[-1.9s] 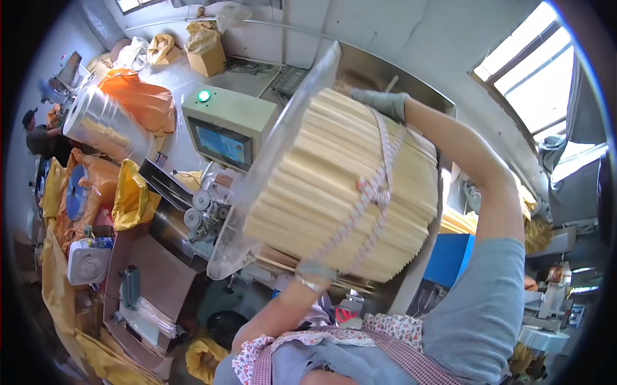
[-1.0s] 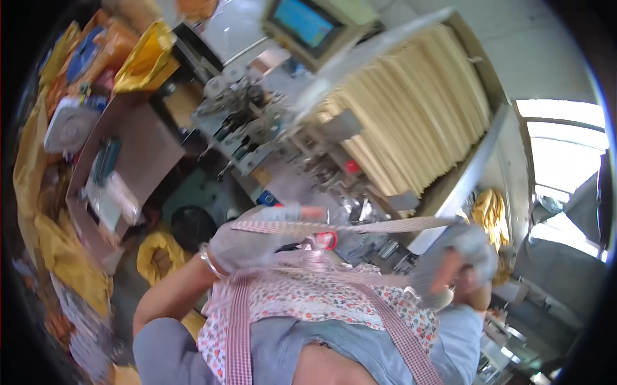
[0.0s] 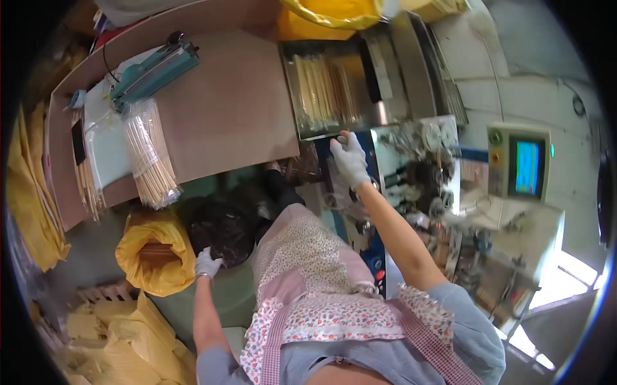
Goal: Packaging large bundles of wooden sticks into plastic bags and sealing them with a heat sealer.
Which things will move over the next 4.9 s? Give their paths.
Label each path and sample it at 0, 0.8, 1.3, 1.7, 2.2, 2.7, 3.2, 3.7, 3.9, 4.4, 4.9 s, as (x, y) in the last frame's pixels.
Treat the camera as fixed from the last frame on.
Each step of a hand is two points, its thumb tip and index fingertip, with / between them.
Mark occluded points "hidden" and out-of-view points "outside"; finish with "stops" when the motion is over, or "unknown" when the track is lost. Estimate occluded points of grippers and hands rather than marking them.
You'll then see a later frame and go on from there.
clear bag filled with sticks: (150, 154) (153, 138) (145, 147) (158, 167) (155, 152) (145, 144) (187, 115) (176, 112) (181, 110) (185, 159) (121, 285)
teal heat sealer: (156, 72) (156, 72) (156, 72) (156, 72) (156, 72) (156, 72) (152, 68) (160, 67) stops
left hand: (223, 258)/(211, 246) (152, 170)/(150, 158) (115, 142)/(115, 133) (109, 149)/(114, 148) (117, 160)/(111, 161) (161, 162)/(132, 136) (179, 108)/(185, 100) (168, 111)/(170, 101) (174, 115)/(179, 105) (172, 178)/(175, 162) (141, 283)/(134, 282)
right hand: (334, 140)/(343, 133) (186, 163)/(184, 143) (151, 121)/(145, 119) (189, 146)/(175, 149) (187, 122)/(183, 113) (146, 113)/(148, 112) (169, 20)/(173, 20) (193, 28)/(197, 29) (205, 25)/(207, 24) (186, 152)/(189, 147) (188, 267)/(167, 256)

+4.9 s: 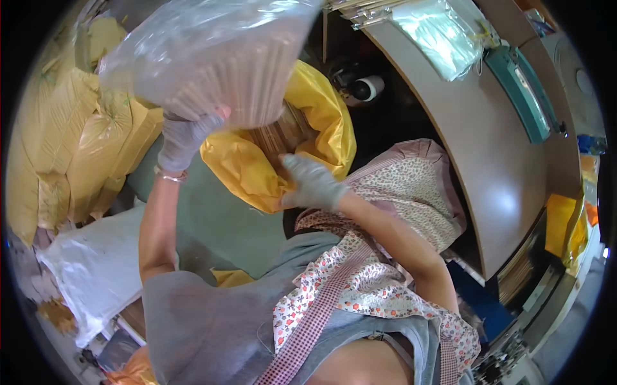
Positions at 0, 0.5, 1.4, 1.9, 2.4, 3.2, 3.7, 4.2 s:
clear bag filled with sticks: (222, 63) (250, 159) hidden hidden hidden hidden hidden hidden
bunch of wrapped wooden sticks: (519, 269) (519, 269) (519, 269) (512, 247) (516, 216) (510, 204) (505, 186) (569, 207)
left hand: (226, 116)/(218, 97) (237, 154)/(253, 151) (447, 161)/(454, 152) (464, 104)/(462, 96) (530, 179)/(516, 150) (516, 191)/(515, 152) (528, 170)/(515, 157) (537, 178)/(543, 157)
right hand: (283, 198)/(284, 152) (252, 217)/(252, 217) (528, 237)/(533, 241) (517, 248)/(520, 269) (544, 215)/(537, 220) (527, 189)/(524, 201) (537, 171)/(513, 171) (564, 229)/(586, 211)

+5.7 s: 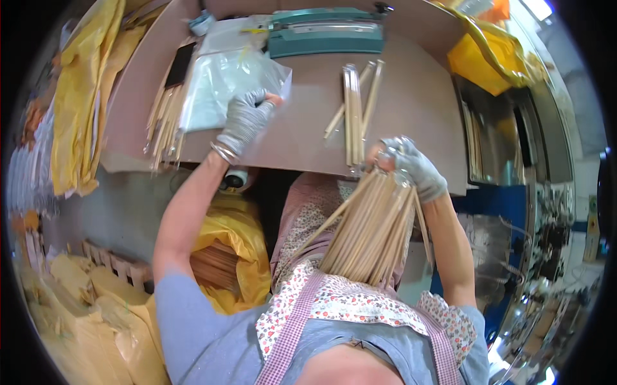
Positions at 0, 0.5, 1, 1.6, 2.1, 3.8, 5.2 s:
bunch of wrapped wooden sticks: (371, 221) (379, 219) (390, 247) (389, 236) (433, 142) (409, 130) (379, 169)
clear plastic bag: (246, 87) (359, 164) (393, 163) (408, 195) (436, 126) (414, 117) (389, 172)
small handful of wrapped sticks: (355, 108) (355, 108) (355, 108) (355, 108) (355, 108) (416, 148) hidden
left hand: (272, 102)/(272, 103) (339, 125)/(347, 129) (419, 188)/(417, 188) (401, 265)/(392, 236) (429, 190)/(435, 174) (413, 111)/(414, 111) (352, 219)/(355, 205)
right hand: (393, 163)/(375, 159) (405, 159)/(398, 155) (422, 175)/(405, 152) (422, 224)/(410, 203) (444, 157)/(437, 147) (432, 183)/(443, 164) (428, 206)/(431, 208)

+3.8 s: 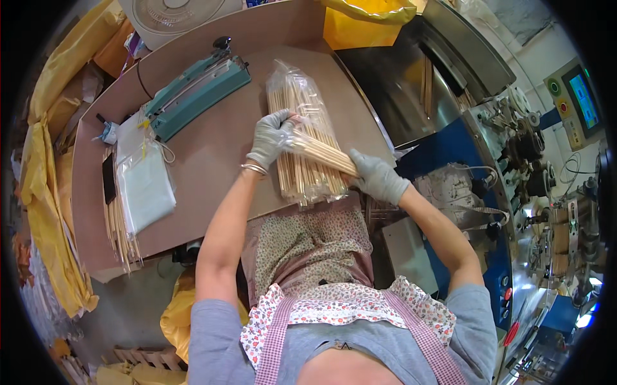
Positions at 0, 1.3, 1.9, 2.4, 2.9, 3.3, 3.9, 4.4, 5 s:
bunch of wrapped wooden sticks: (304, 140) (264, 205) (215, 157) (210, 133) (246, 144) (243, 138) (237, 142) (213, 319) (230, 315)
clear plastic bag: (302, 125) (258, 212) (200, 151) (192, 121) (235, 132) (234, 133) (229, 137) (201, 322) (226, 320)
left hand: (298, 120)/(299, 118) (238, 269)/(238, 255) (126, 136)/(118, 135) (201, 156)/(165, 120) (222, 129)/(231, 123) (208, 124)/(218, 121) (217, 144)/(218, 136) (205, 344)/(201, 325) (204, 312)/(209, 312)
right hand: (352, 176)/(354, 152) (330, 215)/(324, 220) (289, 46)/(272, 40) (232, 30)/(240, 38) (217, 35)/(222, 41) (233, 42)/(232, 52) (252, 90)/(252, 95) (194, 285)/(191, 270) (187, 276)/(186, 277)

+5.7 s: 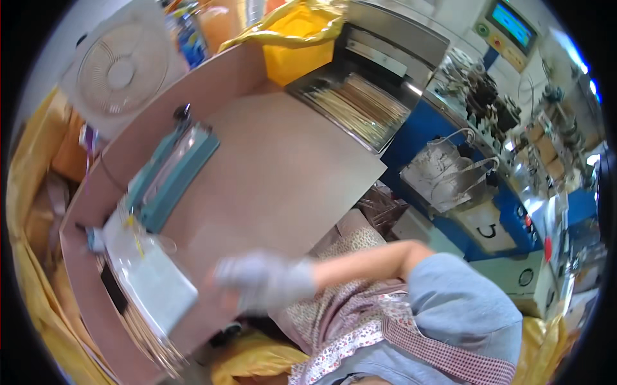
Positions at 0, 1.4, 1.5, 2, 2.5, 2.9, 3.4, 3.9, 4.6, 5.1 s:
bunch of wrapped wooden sticks: (357, 111) (300, 173) (297, 173) (296, 186) (257, 137) (278, 191) (356, 269) (355, 269) (346, 269) (347, 265)
clear plastic bag: hidden hidden hidden hidden hidden hidden hidden (159, 275) (232, 253) (286, 269)
left hand: (249, 250)/(232, 248) (275, 163)/(232, 178) (272, 161)/(230, 177) (279, 157)/(266, 169) (302, 219)/(248, 165) (311, 245)/(242, 190) (269, 275)/(259, 258) (187, 271)/(186, 272) (266, 224)/(267, 225) (235, 243)/(246, 258)
right hand: (238, 299)/(221, 283) (340, 125)/(341, 122) (334, 121)/(333, 121) (281, 154)/(272, 168) (280, 213)/(266, 153) (281, 266)/(260, 131) (317, 265)/(313, 259) (317, 253)/(312, 247) (316, 236)/(311, 233) (320, 224)/(313, 225)

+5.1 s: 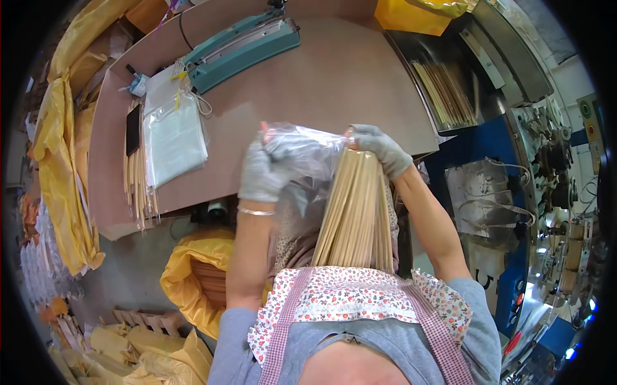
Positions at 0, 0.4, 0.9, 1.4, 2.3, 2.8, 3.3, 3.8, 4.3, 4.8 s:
bunch of wrapped wooden sticks: (355, 207) (366, 222) (353, 197) (316, 119) (315, 110) (311, 104) (269, 135) (323, 191) (271, 88) (263, 113)
clear plastic bag: (301, 168) (293, 151) (336, 147) (313, 111) (306, 94) (304, 92) (264, 121) (321, 181) (264, 63) (259, 91)
handful of wrapped sticks: (445, 93) (445, 93) (445, 93) (450, 91) (336, 121) (353, 124) hidden hidden hidden hidden
left hand: (268, 123)/(270, 139) (348, 129)/(351, 127) (354, 201)/(346, 191) (296, 115)/(276, 94) (301, 86)/(306, 89) (341, 99)/(338, 98) (244, 148)/(241, 149) (309, 267)/(307, 265) (158, 11)/outside (161, 58)/(150, 55)
right hand: (354, 145)/(347, 144) (381, 153)/(363, 145) (351, 179)/(356, 157) (430, 94)/(453, 78) (366, 134)/(358, 104) (364, 144)/(370, 112) (302, 125)/(300, 110) (364, 228)/(360, 217) outside (332, 16)/(340, 16)

